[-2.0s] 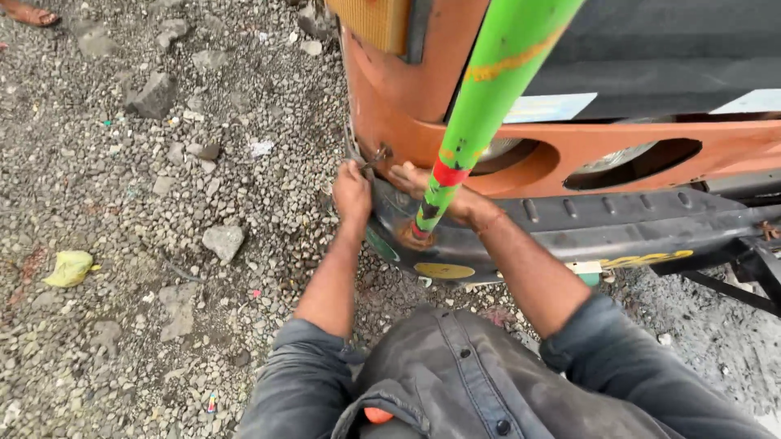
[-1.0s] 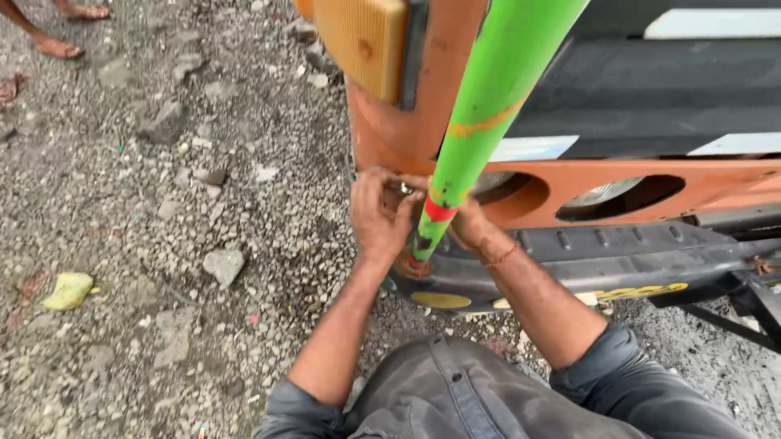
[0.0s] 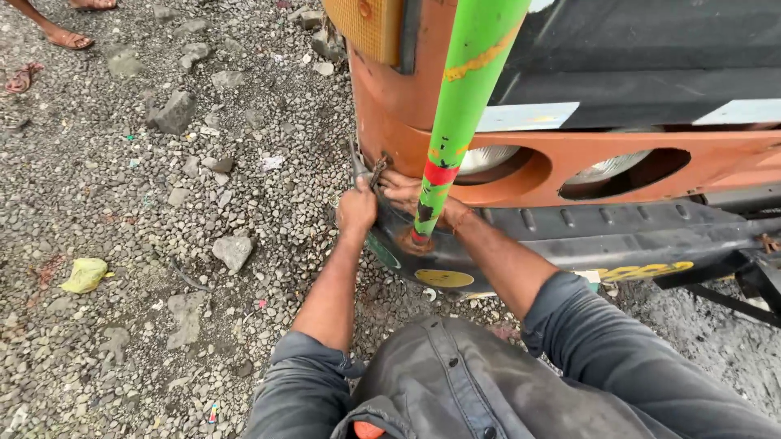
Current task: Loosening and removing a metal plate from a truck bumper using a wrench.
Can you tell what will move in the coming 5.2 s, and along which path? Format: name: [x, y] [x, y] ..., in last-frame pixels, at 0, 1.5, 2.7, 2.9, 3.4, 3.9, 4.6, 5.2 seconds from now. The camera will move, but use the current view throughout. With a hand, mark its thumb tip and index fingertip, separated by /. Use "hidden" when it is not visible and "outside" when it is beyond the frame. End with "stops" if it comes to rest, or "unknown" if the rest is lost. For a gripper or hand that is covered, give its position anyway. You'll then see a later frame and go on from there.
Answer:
small silver wrench: [373, 178] [367, 166] [385, 172] [381, 167] [394, 171] [371, 163] [380, 165] [377, 169]
left hand: [364, 178]/[367, 200] [358, 152]/[365, 159] [366, 150]/[390, 169] [378, 167]/[383, 175] [390, 175]/[374, 154] [367, 154]/[386, 173] [388, 172]/[375, 165] [391, 169]/[377, 173]
right hand: [386, 196]/[372, 172] [424, 200]/[411, 202] [404, 191]/[388, 186] [405, 195]/[396, 185] [405, 189]/[416, 189] [404, 201]/[393, 183] [397, 204]/[389, 178] [398, 205]/[385, 190]

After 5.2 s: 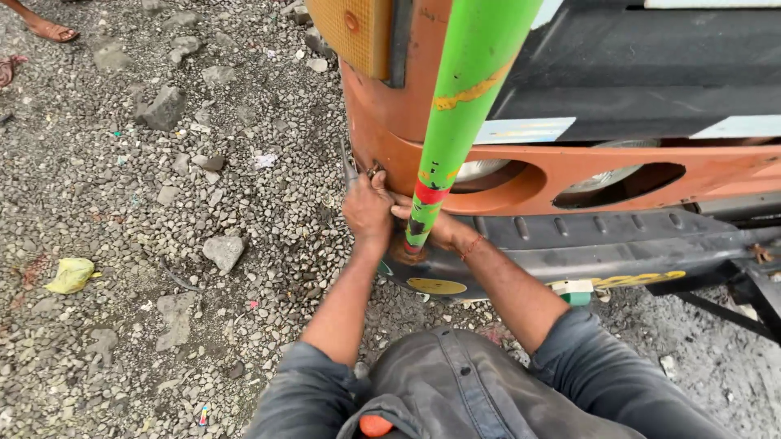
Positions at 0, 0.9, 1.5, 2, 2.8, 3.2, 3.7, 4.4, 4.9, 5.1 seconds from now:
small silver wrench: [372, 173] [397, 181] [363, 158] [370, 166] [396, 189] [399, 186] [412, 173] [374, 179] hidden hidden
left hand: [386, 173]/[373, 178] [396, 188]/[380, 162] [363, 151]/[376, 173] [366, 163]/[362, 157] [417, 202]/[414, 194] [413, 203]/[415, 193] [404, 182]/[405, 165] [374, 190]/[386, 201] [353, 234]/[350, 231] [317, 319]/[314, 320]
right hand: [394, 210]/[381, 194] [416, 184]/[411, 200] [407, 205]/[399, 200] [402, 205]/[395, 198] [418, 215]/[418, 216] [423, 204]/[432, 205] [424, 184]/[420, 175] [384, 193]/[370, 165] [397, 197]/[383, 199] [460, 190]/[429, 208]

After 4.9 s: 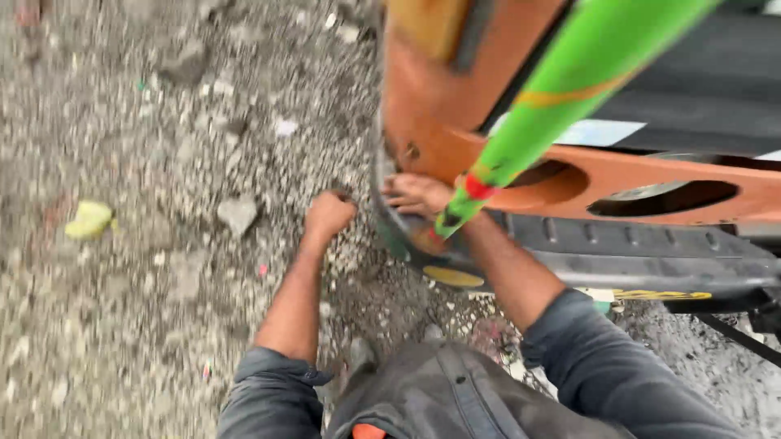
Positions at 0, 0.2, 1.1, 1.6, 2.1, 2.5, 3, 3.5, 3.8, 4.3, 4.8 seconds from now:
small silver wrench: hidden hidden [382, 176] [382, 176] [394, 119] [365, 206] [390, 223] [431, 243] [471, 239] [409, 180] [398, 178]
left hand: [354, 210]/[351, 206] [310, 289]/[307, 290] [379, 346]/[360, 335] unknown
right hand: [402, 178]/[387, 179] [466, 178]/[432, 192] [430, 240]/[431, 241] [418, 139]/[427, 142] [400, 140]/[400, 145] [390, 224]/[389, 220] [412, 253]/[412, 232] [455, 232]/[449, 230] [509, 242]/[506, 237] [432, 202]/[434, 190] [412, 197]/[409, 181]

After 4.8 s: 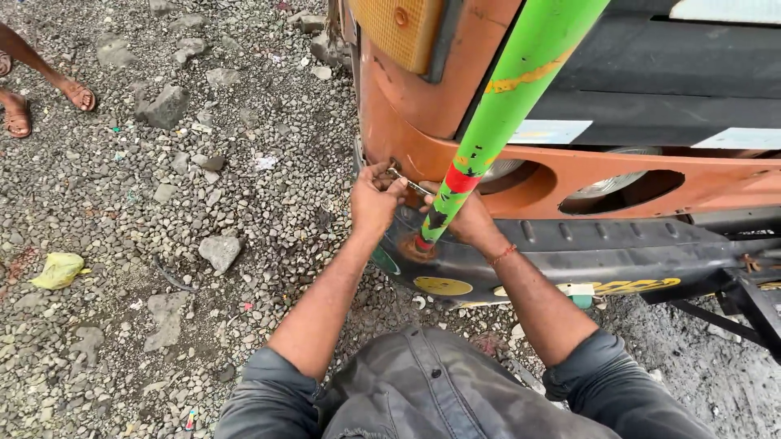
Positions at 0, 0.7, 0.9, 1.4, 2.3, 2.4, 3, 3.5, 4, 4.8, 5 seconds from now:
small silver wrench: [411, 184] [414, 181] [414, 177] [389, 142] [379, 185] [383, 188] [404, 192] [399, 186] [421, 195] [377, 185] [380, 184]
left hand: [404, 180]/[389, 166] [395, 168]/[386, 164] [406, 185]/[393, 159] [395, 154]/[382, 141] [379, 189]/[385, 209] [390, 194]/[389, 208] [417, 221]/[419, 217] [418, 215]/[417, 190] [404, 202]/[409, 185] [359, 177]/[374, 185] [365, 178]/[381, 182]
right hand: [428, 200]/[423, 186] [425, 198]/[426, 183] [430, 192]/[428, 179] [434, 201]/[426, 192] [407, 207]/[393, 185] [408, 203]/[392, 188] [419, 201]/[399, 194] [422, 215]/[425, 214] [440, 207]/[431, 192] [387, 202]/[375, 181] [388, 204]/[374, 178]

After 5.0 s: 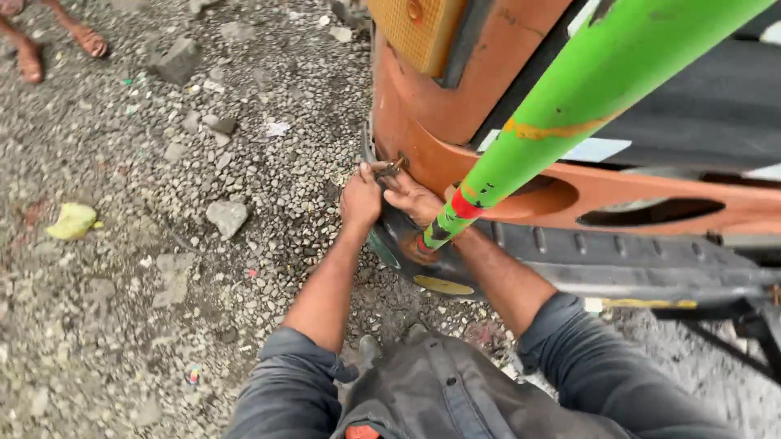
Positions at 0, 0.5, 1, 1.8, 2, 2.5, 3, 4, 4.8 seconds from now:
small silver wrench: [381, 169] [415, 173] [420, 197] [381, 158] [377, 164] [375, 175] [416, 186] hidden hidden
left hand: [365, 163]/[382, 167] [407, 207]/[388, 187] [410, 196]/[414, 178] [364, 151]/[361, 148] [368, 168]/[369, 156] [374, 206]/[366, 201] [407, 198]/[403, 165] [386, 156]/[376, 158] [375, 150]/[378, 152]
right hand: [386, 192]/[374, 163] [427, 188]/[411, 189] [442, 210]/[427, 197] [393, 191]/[382, 159] [384, 196]/[370, 159] [381, 186]/[371, 175] [429, 192]/[417, 192] [381, 175]/[367, 161] [371, 188]/[365, 172]

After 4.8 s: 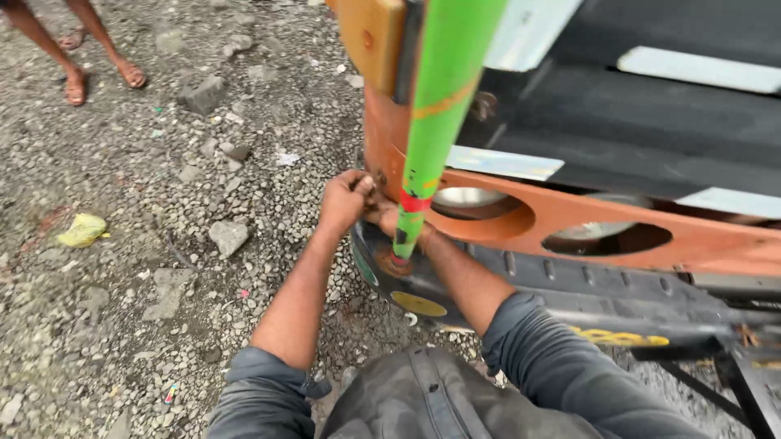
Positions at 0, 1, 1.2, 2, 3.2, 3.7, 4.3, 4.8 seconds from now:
small silver wrench: hidden hidden [385, 199] [398, 194] [397, 182] [396, 190] [397, 196] [407, 195]
left hand: [372, 180]/[374, 182] [380, 176]/[376, 180] [376, 172]/[376, 182] [380, 177]/[380, 182] [311, 176]/[307, 148] [290, 170]/[283, 138] [299, 149]/[287, 109] [397, 202]/[393, 182]
right hand: [366, 216]/[362, 200] [383, 208]/[373, 207] [392, 213]/[384, 217] [418, 198]/[401, 188] [417, 186]/[399, 176] [417, 192]/[401, 182] [414, 199]/[398, 190] [416, 200]/[408, 190]

